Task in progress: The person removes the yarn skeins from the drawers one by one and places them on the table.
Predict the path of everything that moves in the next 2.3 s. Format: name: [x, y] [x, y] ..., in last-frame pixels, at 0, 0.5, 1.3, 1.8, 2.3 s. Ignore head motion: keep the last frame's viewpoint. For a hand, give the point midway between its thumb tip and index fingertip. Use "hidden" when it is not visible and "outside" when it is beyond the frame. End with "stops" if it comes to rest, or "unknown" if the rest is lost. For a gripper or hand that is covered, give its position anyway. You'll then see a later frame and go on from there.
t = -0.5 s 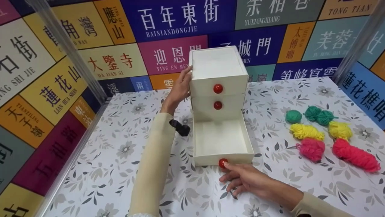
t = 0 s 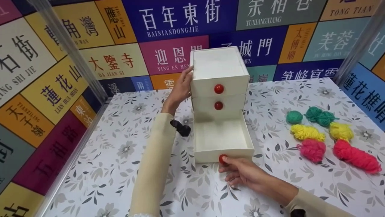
white drawer with red knob: [223, 140] [223, 132] [220, 125] [219, 121] [219, 118]
right hand: [225, 159] [225, 147] [220, 134] [220, 124] [220, 120]

